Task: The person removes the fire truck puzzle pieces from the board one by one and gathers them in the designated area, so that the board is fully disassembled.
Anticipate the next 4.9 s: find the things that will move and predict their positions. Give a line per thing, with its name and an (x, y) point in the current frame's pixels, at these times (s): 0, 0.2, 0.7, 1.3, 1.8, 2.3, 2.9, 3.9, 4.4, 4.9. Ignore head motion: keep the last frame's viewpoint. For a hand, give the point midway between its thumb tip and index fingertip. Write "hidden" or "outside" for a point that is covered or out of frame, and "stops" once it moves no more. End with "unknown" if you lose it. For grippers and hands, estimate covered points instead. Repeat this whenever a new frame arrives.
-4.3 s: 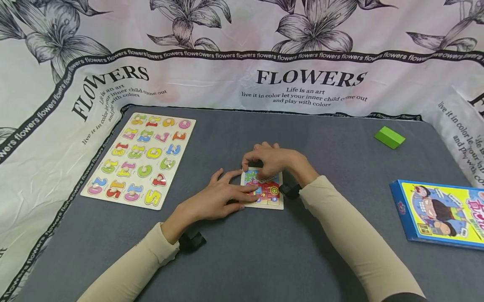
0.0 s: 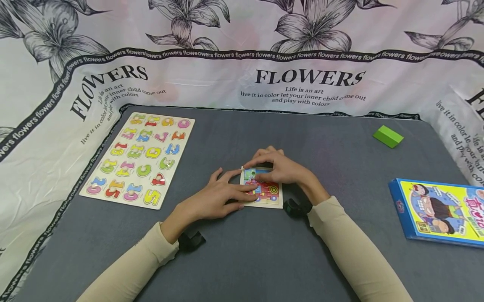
green and blue corner puzzle piece: (250, 174) (250, 174) (251, 170) (267, 149) (267, 146) (266, 138) (266, 134) (263, 129) stops
right hand: (253, 174) (252, 174) (254, 166) (269, 145) (269, 146) (270, 138) (272, 134) (270, 127) (278, 137) (275, 165)

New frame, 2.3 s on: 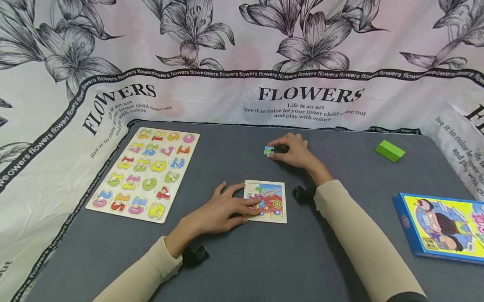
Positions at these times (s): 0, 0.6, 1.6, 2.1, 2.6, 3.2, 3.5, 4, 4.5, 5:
right hand: (273, 151) (274, 147) (272, 140) (281, 150) (278, 178) (269, 189) stops

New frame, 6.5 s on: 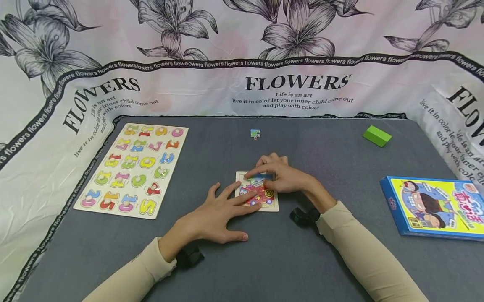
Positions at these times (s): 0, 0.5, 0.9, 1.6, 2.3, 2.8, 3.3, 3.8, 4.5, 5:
blue puzzle piece with green tab: (257, 178) (257, 177) (257, 178) (257, 175) (274, 155) (280, 141) (277, 135) stops
right hand: (259, 179) (258, 180) (258, 179) (259, 175) (276, 154) (284, 140) (280, 135) stops

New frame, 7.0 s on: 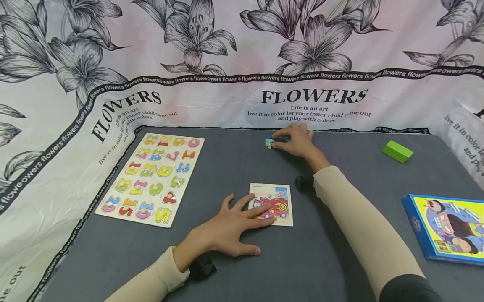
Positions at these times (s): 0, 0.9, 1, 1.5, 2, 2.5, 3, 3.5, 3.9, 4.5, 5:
blue corner puzzle piece with ladder: (281, 192) (281, 192) (281, 192) (283, 191) (283, 190) (283, 189) (283, 190) (285, 184) (294, 172) (311, 147) (310, 144)
right hand: (277, 140) (284, 193) (283, 195) (284, 197) (283, 198) (284, 193) (283, 193) (287, 185) (297, 172) (315, 147) (313, 144)

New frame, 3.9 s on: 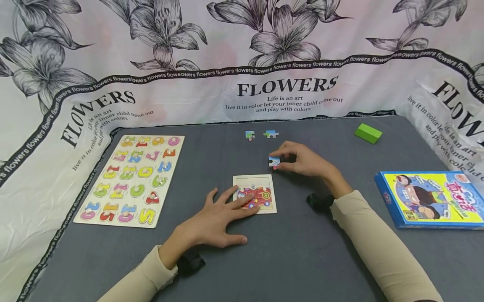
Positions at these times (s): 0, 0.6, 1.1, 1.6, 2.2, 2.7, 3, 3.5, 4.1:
blue corner puzzle piece with ladder: (274, 162) (289, 137) (289, 134) (290, 134) (290, 133) stops
right hand: (276, 162) (292, 137) (291, 134) (294, 132) (293, 134) (294, 133) (294, 133) (294, 131) (281, 144)

